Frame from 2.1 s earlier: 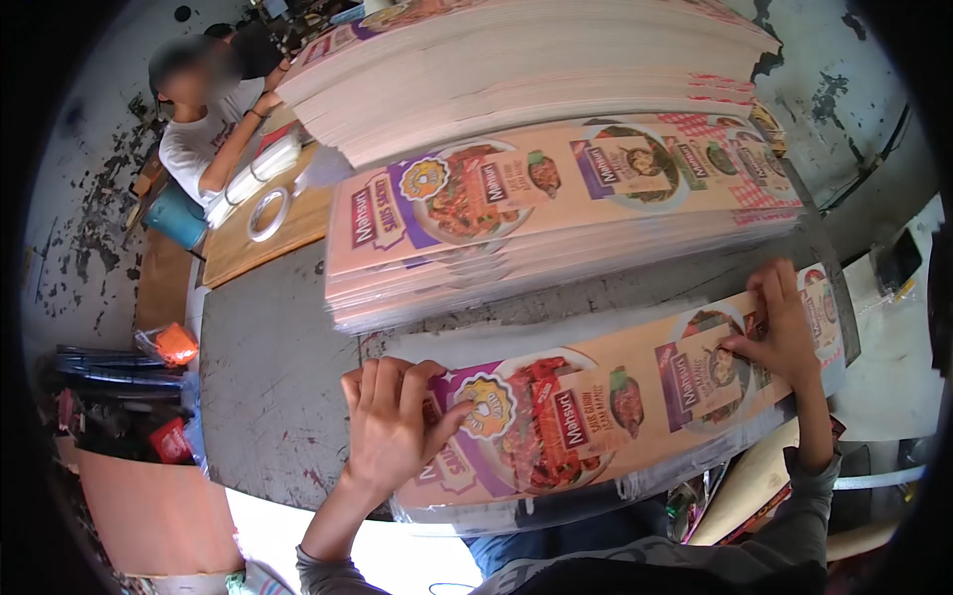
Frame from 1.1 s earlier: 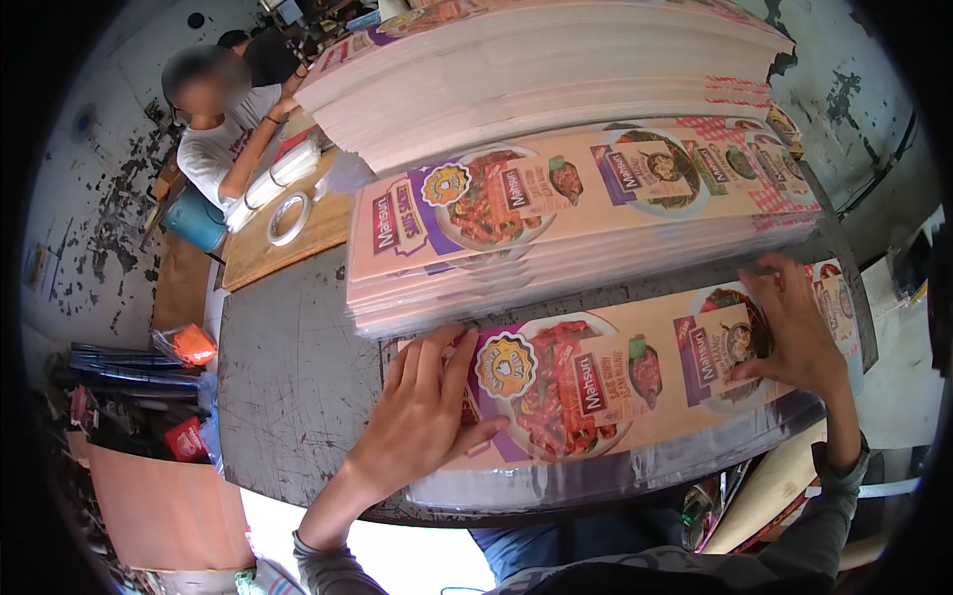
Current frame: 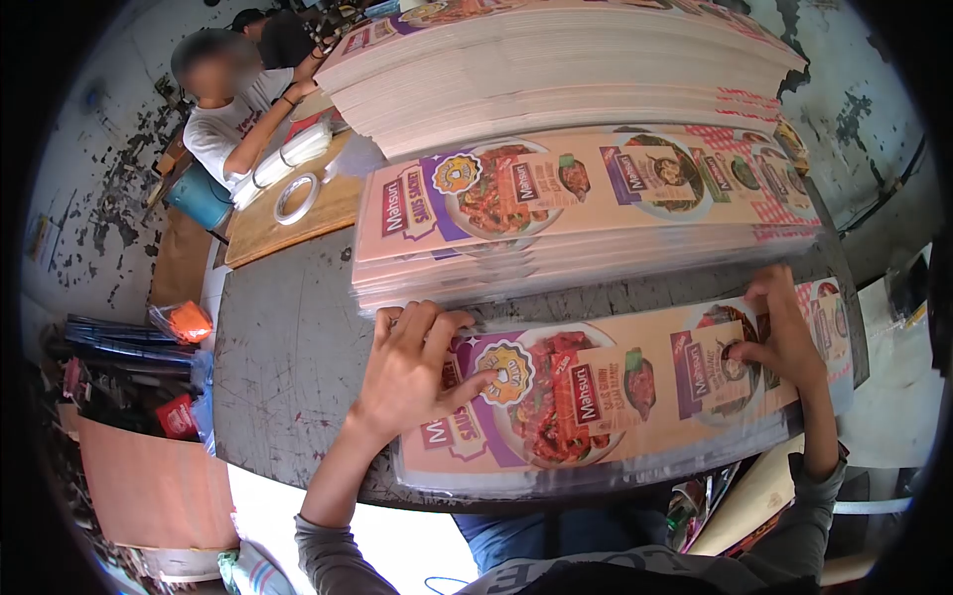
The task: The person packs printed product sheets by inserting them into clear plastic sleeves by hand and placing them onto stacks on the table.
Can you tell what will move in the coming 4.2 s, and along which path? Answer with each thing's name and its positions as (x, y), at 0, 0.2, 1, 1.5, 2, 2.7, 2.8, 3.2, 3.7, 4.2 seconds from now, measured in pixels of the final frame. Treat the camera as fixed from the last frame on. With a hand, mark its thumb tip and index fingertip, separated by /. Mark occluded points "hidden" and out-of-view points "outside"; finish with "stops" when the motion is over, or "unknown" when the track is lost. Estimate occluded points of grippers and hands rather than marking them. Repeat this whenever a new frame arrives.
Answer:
left hand: (487, 373)/(461, 336) (471, 381)/(450, 335) (456, 357)/(448, 342) (450, 349)/(445, 343) (453, 354)/(441, 340) (449, 351)/(440, 344) (453, 350)/(440, 346) (438, 368)/(412, 347) (417, 361)/(400, 352) (418, 358)/(422, 321)
right hand: (726, 364)/(749, 297) (729, 350)/(755, 305) (743, 316)/(756, 300) (745, 313)/(758, 301) (744, 314)/(759, 302) (741, 313)/(755, 303) (741, 313)/(755, 303) (757, 310)/(777, 301) (790, 295)/(817, 298) (743, 357)/(772, 316)

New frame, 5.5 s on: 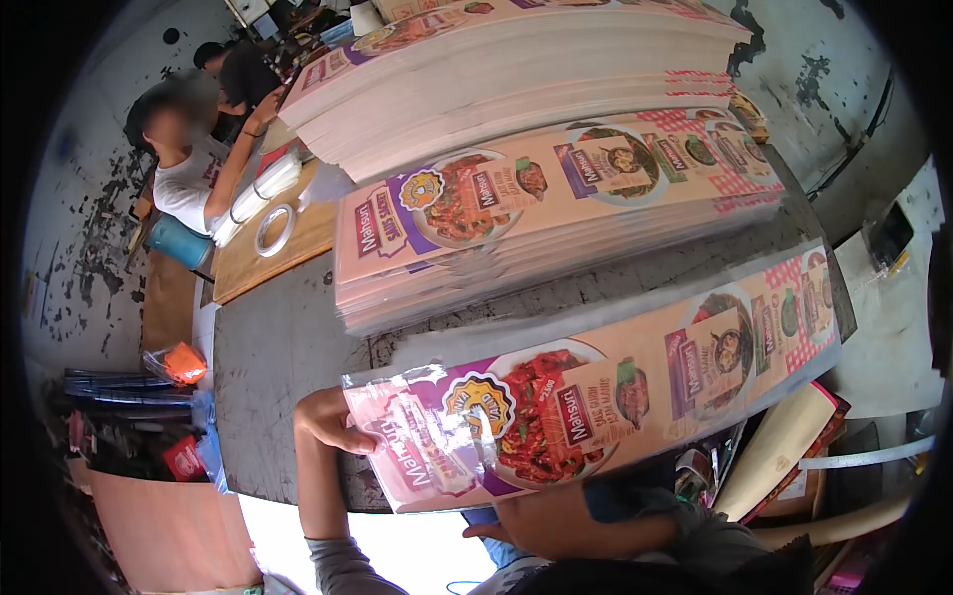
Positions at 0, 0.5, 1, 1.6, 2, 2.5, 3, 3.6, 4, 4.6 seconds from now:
printed product sheet in clear sleeve: (633, 393) (636, 389) (630, 361) (534, 180) stops
left hand: (360, 459)/(401, 407) (358, 443)/(391, 409) (346, 405)/(373, 393) (301, 245)/(285, 229) (381, 314)/(330, 256) (367, 304)/(327, 261) (549, 427)/(542, 354) (543, 408)/(517, 335) (543, 407)/(520, 339) (534, 389)/(509, 336)
right hand: (473, 529)/(483, 480) (630, 459)/(650, 403) (843, 328)/(835, 299) (807, 171)/(796, 161) (769, 175)/(765, 158) (766, 194)/(767, 159) (711, 174)/(700, 116) (618, 14)/outside (625, 17)/outside (615, 30)/outside

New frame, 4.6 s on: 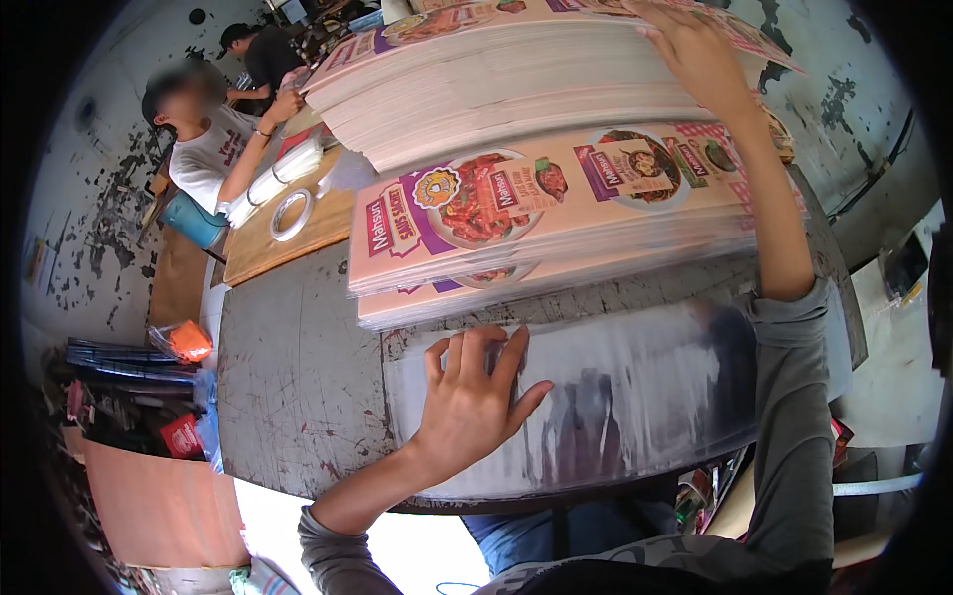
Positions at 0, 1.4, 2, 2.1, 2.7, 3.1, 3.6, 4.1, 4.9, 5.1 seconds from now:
printed product sheet: (518, 7) (537, 198) (531, 224) (487, 220) (247, 288) (622, 274) (643, 283) (650, 270) (654, 280) (648, 299)
clear plastic sleeve: (625, 399) (625, 399) (634, 407) (638, 415) (613, 443) (598, 424) (602, 428) (609, 416) stops
left hand: (542, 391)/(521, 335) (545, 400)/(524, 343) (529, 388)/(527, 359) (527, 386)/(527, 361) (500, 392)/(501, 392) (507, 377)/(497, 375) (399, 393)/(396, 373) (401, 365)/(393, 337) (409, 364)/(407, 335) (405, 367)/(404, 333)
right hand: (645, 36)/(638, 2) (655, 230)/(649, 145) (675, 229)/(704, 154) (644, 222)/(683, 144) (391, 284)/(428, 204) (726, 265)/(732, 220) (745, 275)/(754, 238) (752, 268)/(747, 224) (755, 276)/(756, 235) (748, 285)/(749, 244)

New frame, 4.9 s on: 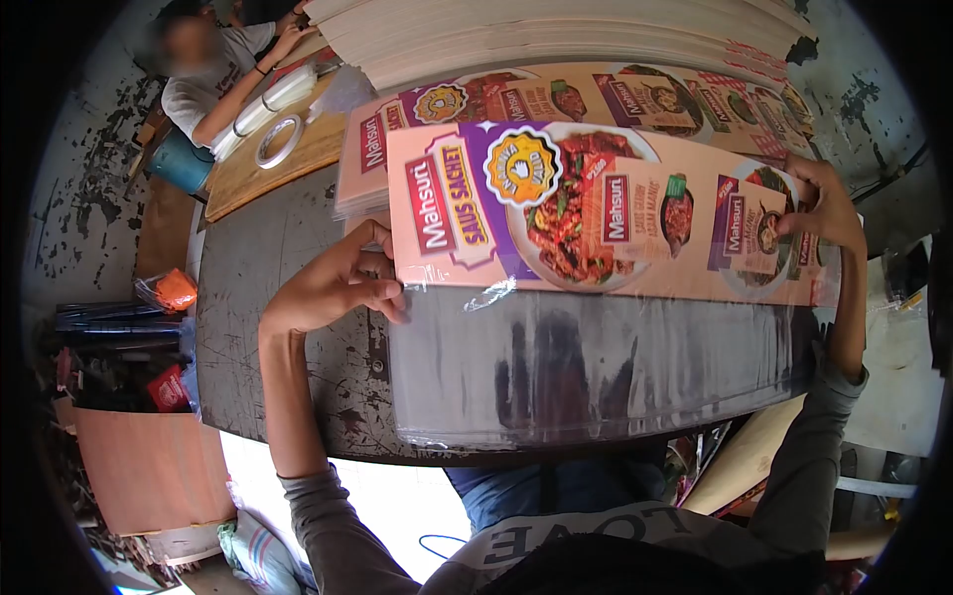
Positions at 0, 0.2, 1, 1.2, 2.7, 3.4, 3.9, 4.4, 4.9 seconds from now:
printed product sheet: (679, 216) (673, 235) (651, 283) (652, 280) (651, 290) (646, 277) (648, 291) (652, 332) (653, 329)
clear plastic sleeve: (633, 361) (633, 362) (637, 365) (637, 365) (637, 365) (637, 365) (637, 365) (650, 342) (650, 337)
left hand: (400, 287)/(400, 255) (395, 291)/(396, 253) (527, 399)/(536, 263) (536, 388)/(539, 258) (507, 348)/(475, 240) (483, 355)/(429, 246) (482, 345)/(432, 249) (474, 329)/(429, 293) (487, 370)/(458, 288)
right hand: (779, 231)/(781, 192) (772, 239)/(774, 198) (724, 360)/(737, 240) (723, 344)/(744, 235) (726, 278)/(737, 218) (761, 295)/(783, 208) (758, 297)/(783, 216) (762, 282)/(790, 232) (773, 266)/(794, 242)

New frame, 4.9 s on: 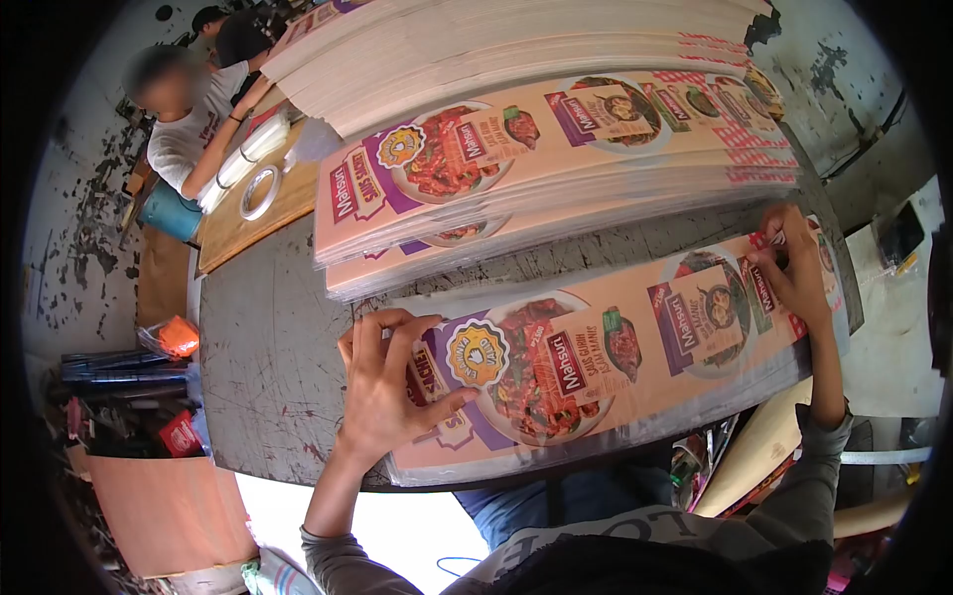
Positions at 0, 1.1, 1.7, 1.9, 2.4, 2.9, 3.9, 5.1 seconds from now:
printed product sheet: (625, 344) (631, 361) (626, 354) (625, 356) (622, 354) (626, 362) (625, 366) (632, 360)
left hand: (469, 399)/(431, 326) (427, 350)/(399, 340) (386, 338)/(366, 342) (384, 332)/(367, 336) (366, 333)/(370, 314) (321, 377)/(365, 280) (374, 403)/(353, 268) (279, 342)/(365, 284)
right hand: (751, 261)/(770, 233) (766, 252)/(774, 239) (801, 238)/(816, 240) (803, 236)/(816, 238) (810, 231)/(819, 235) (795, 237)/(802, 234) (523, 355)/(499, 306) (629, 303)/(613, 277)

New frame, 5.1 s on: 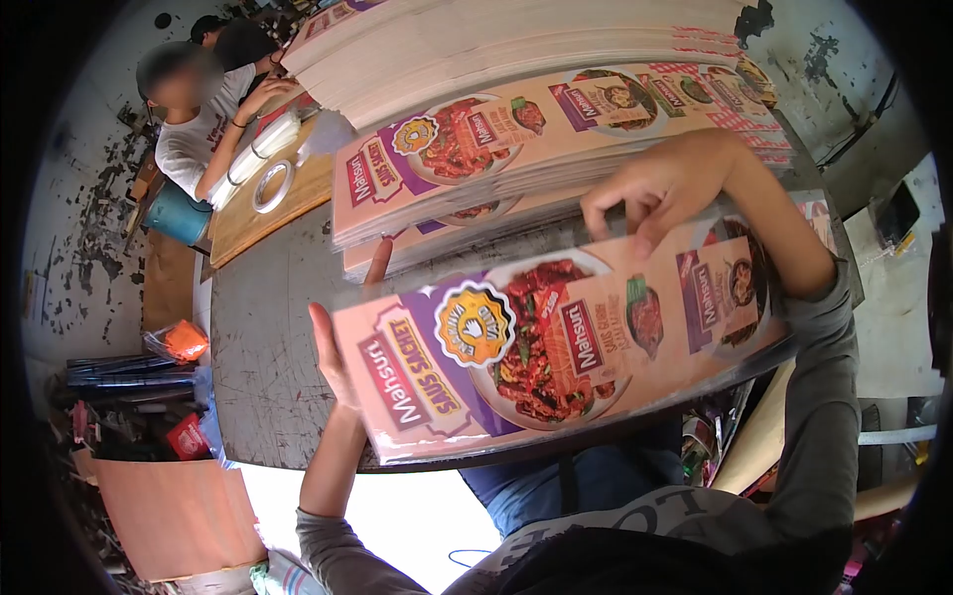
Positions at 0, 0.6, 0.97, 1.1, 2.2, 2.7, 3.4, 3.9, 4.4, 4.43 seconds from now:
printed product sheet: (645, 315) (689, 68) (641, 226) (635, 266) (577, 111) (553, 111) (538, 115) (537, 96) (550, 166) (552, 163)
clear plastic sleeve: (645, 315) (689, 68) (641, 226) (635, 266) (577, 111) (553, 111) (538, 115) (537, 96) (550, 166) (552, 163)
stack of sleeved product sheets: (539, 138) (539, 138) (539, 138) (539, 138) (539, 138) (564, 132) (550, 136) (547, 105) (548, 129) (550, 128)
left hand: (303, 313)/(387, 258) (474, 366)/(488, 310) (320, 307)/(293, 269) (326, 294)/(323, 274) (294, 220)/(296, 199) (388, 239)/(338, 182) (318, 157)/(365, 176) (315, 168)/(324, 153) (314, 198)/(282, 149) (309, 197)/(282, 146)
right hand: (638, 263)/(622, 242) (689, 0)/outside (678, 202)/(677, 175) (673, 231)/(667, 196) (834, 147)/(829, 126) (781, 124)/(772, 128) (753, 73)/(754, 83) (776, 85)/(759, 82) (794, 112)/(780, 93) (796, 111)/(780, 95)

